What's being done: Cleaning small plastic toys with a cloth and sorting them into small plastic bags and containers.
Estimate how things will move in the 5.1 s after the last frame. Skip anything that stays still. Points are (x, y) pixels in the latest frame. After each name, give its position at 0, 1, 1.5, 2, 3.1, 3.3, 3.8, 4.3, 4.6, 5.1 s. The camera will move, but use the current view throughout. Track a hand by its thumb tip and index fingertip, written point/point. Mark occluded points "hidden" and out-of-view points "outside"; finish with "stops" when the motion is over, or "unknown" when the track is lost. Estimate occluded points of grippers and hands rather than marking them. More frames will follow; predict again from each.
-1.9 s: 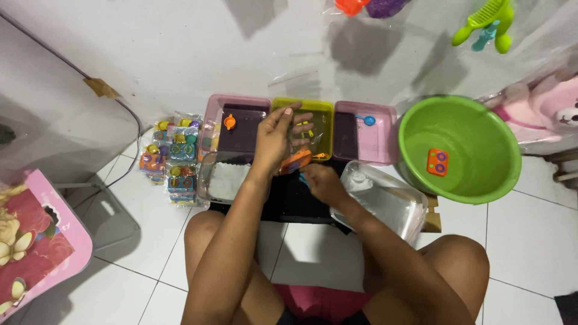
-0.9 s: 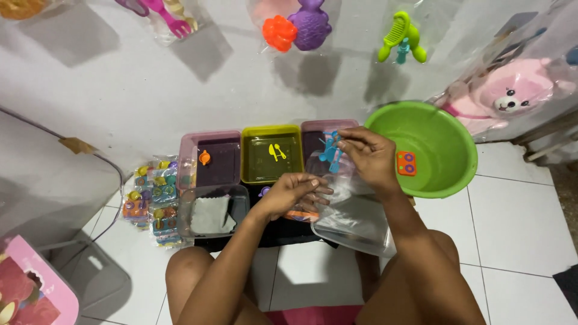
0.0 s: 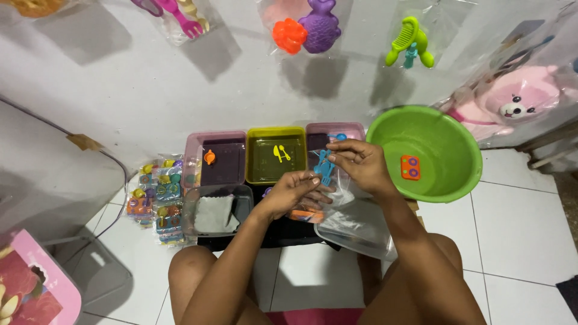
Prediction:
clear plastic bag: (314, 188) (313, 176) (320, 176) (326, 167) (312, 164) (311, 162) (319, 173) (326, 223) (330, 242) (333, 250)
orange toy stove: (306, 215) (310, 204) (312, 200) (315, 196) (317, 184) (318, 184) (321, 195) (331, 246) (338, 269) (340, 276)
blue toy utensils: (323, 167) (319, 169) (327, 159) (329, 169) (314, 169) (314, 168) (316, 175) (328, 224) (330, 245) (332, 252)
left hand: (316, 180)/(322, 180) (307, 168)/(315, 162) (317, 193)/(319, 173) (313, 198)/(323, 186) (306, 185)/(312, 171) (307, 183)/(312, 170) (310, 189)/(313, 178) (322, 234)/(320, 223) (322, 258)/(323, 250) (321, 260)/(328, 262)
right hand: (331, 158)/(331, 144) (321, 167)/(328, 136) (328, 152)/(329, 143) (337, 150)/(334, 135) (328, 159)/(326, 151) (329, 158)/(328, 149) (333, 171)/(337, 161) (348, 221)/(349, 214) (351, 238)/(350, 232) (346, 244)/(346, 239)

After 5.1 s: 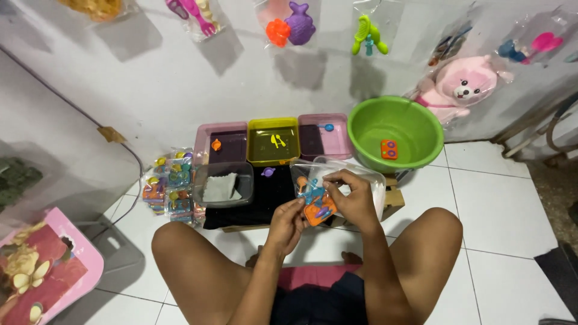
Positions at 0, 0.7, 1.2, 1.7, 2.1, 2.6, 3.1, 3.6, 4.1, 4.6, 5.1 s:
clear plastic bag: (314, 190) (311, 190) (305, 194) (299, 195) (297, 190) (297, 190) (302, 188) (303, 190) (306, 188) (298, 184) (297, 186)
orange toy stove: (320, 210) (316, 210) (312, 213) (309, 213) (308, 209) (305, 211) (306, 211) (311, 215) (314, 212) stops
blue toy utensils: (313, 191) (314, 193) (303, 195) (302, 197) (299, 192) (297, 191) (300, 193) (304, 193) (307, 193) (303, 187) (302, 192)
left hand: (305, 198)/(310, 201) (306, 203)/(306, 192) (296, 196)/(297, 191) (295, 196)/(296, 191) (292, 191)/(294, 191) (283, 190)/(287, 185) (297, 195)/(294, 189) (301, 199)/(298, 192) (299, 194)/(302, 190) (289, 189)/(294, 186) (290, 187)/(293, 184)
right hand: (324, 185)/(324, 180) (325, 182)/(325, 177) (315, 193)/(313, 187) (315, 195)/(315, 190) (304, 203)/(314, 175) (311, 204)/(314, 181) (311, 199)/(312, 189) (315, 194)/(315, 191) (319, 191)/(319, 187) (318, 198)/(318, 182) (320, 197)/(317, 185)

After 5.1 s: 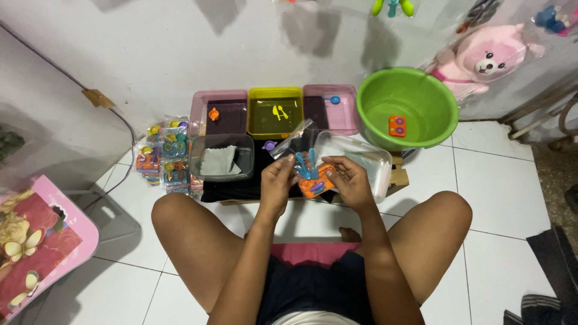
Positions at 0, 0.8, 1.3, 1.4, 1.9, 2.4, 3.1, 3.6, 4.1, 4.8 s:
clear plastic bag: (303, 160) (304, 162) (318, 159) (322, 159) (313, 155) (306, 150) (322, 175) (324, 172) (267, 165) (242, 154)
orange toy stove: (317, 184) (316, 184) (319, 181) (319, 178) (310, 177) (303, 170) (319, 192) (316, 191) (294, 184) (262, 175)
blue toy utensils: (307, 166) (314, 164) (324, 162) (328, 161) (319, 159) (311, 157) (327, 197) (320, 196) hidden hidden
left hand: (295, 161)/(298, 157) (309, 169)/(305, 158) (272, 171)/(273, 154) (215, 179)/(219, 167) (146, 207)/(169, 203) (301, 194)/(281, 161) (321, 198)/(317, 185) (315, 198)/(313, 185) (292, 184)/(273, 163) (234, 162)/(245, 152)
right hand: (326, 172)/(324, 159) (320, 178)/(322, 159) (324, 172)/(326, 161) (326, 171)/(327, 159) (321, 168)/(319, 156) (311, 164)/(314, 156) (332, 164)/(331, 162) (334, 151)/(337, 146) (256, 187)/(258, 176) (305, 163)/(305, 162)

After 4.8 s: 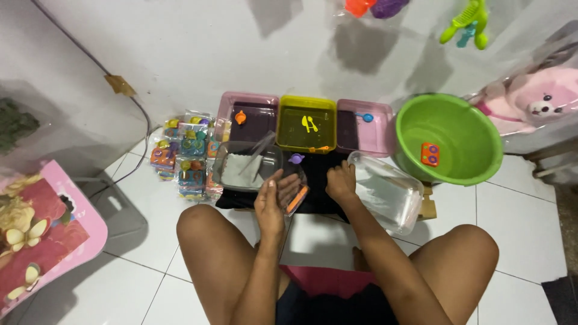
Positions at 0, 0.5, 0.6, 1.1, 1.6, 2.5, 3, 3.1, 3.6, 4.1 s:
clear plastic bag: (278, 173) (303, 192) (312, 197) (328, 209) (333, 212) (353, 207) (352, 200) (351, 200) (334, 179) (328, 173)
orange toy stove: (297, 199) (306, 218) (308, 227) (318, 237) (322, 238) (347, 229) (344, 228) (345, 227) (341, 216) (339, 213)
orange toy frying pan: (336, 172) (334, 166) (348, 162) (348, 183) (345, 204) (369, 214) (360, 211) (341, 216) (332, 209) (332, 203)
left hand: (270, 182)/(280, 171) (298, 191)/(306, 188) (309, 197)/(316, 195) (325, 208)/(331, 207) (329, 211)/(336, 204) (349, 244)/(355, 220) (347, 235)/(354, 220) (346, 234)/(351, 217) (343, 221)/(343, 200) (332, 214)/(334, 193)
right hand: (332, 182)/(331, 181) (336, 167)/(337, 164) (350, 163)/(350, 159) (338, 196)/(350, 178) (348, 195)/(352, 197) (367, 199)/(370, 193) (366, 200)/(368, 190) (364, 200)/(365, 190) (354, 213)/(354, 201) (350, 208)/(352, 198)

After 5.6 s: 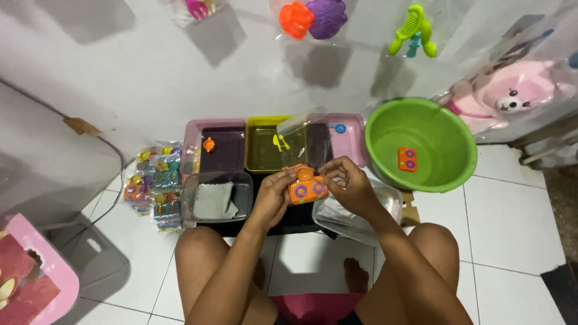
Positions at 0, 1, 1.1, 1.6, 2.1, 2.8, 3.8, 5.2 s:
clear plastic bag: (304, 158) (312, 174) (312, 173) (264, 153) (253, 152) (292, 181) (326, 189) (330, 182)
orange toy stove: (309, 190) (314, 202) (313, 203) (270, 182) (259, 186) (281, 216) (315, 221) (317, 221)
orange toy frying pan: (304, 173) (320, 183) (321, 185) (276, 162) (264, 164) (298, 203) (328, 219) (330, 218)
purple toy pot: (272, 184) (272, 184) (272, 184) hidden hidden (313, 168) (338, 147) (331, 186)
left hand: (295, 173)/(302, 168) (307, 180)/(312, 174) (306, 181)/(313, 175) (249, 158)/(258, 155) (229, 160)/(244, 151) (274, 183)/(289, 184) (320, 194)/(334, 196) (324, 197)/(332, 184)
right hand: (326, 183)/(326, 167) (330, 193)/(328, 159) (328, 188)/(329, 162) (319, 178)/(319, 172) (255, 194)/(260, 184) (350, 141)/(319, 157) (343, 151)/(344, 144) (334, 165)/(340, 147)

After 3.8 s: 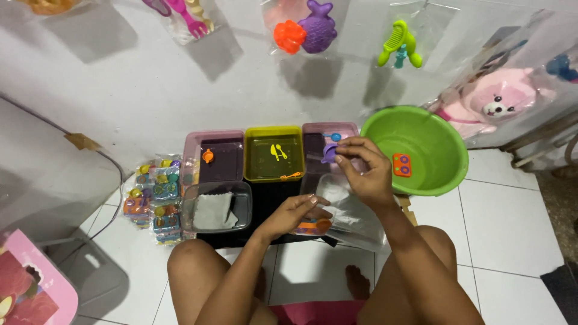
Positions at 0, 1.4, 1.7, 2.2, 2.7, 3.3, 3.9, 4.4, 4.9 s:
clear plastic bag: (321, 194) (324, 188) (321, 186) (323, 181) (318, 175) (313, 172) (312, 172) (307, 174) (293, 168)
orange toy stove: (311, 226) (313, 226) (312, 222) (312, 213) (311, 208) (310, 209) (307, 208) (306, 207) (300, 202)
orange toy frying pan: (323, 224) (326, 223) (326, 218) (329, 206) (326, 199) (323, 199) (319, 196) (317, 196) (313, 186)
purple toy pot: (331, 154) (326, 192) (322, 189) (327, 180) (316, 188) (308, 192) (301, 194) (300, 197) (295, 183)
left hand: (315, 199)/(329, 201) (319, 203)/(327, 190) (313, 197)/(321, 183) (317, 220)/(324, 197) (312, 212)/(316, 191) (311, 210)/(313, 190) (313, 209)/(309, 186) (298, 187)/(304, 184) (288, 181)/(294, 180)
right hand: (335, 157)/(336, 151) (328, 171)/(332, 154) (320, 178)/(330, 146) (329, 160)/(330, 155) (321, 188)/(320, 167) (313, 190)/(312, 176) (312, 185)/(314, 172) (312, 182)/(313, 170) (303, 198)/(307, 156)

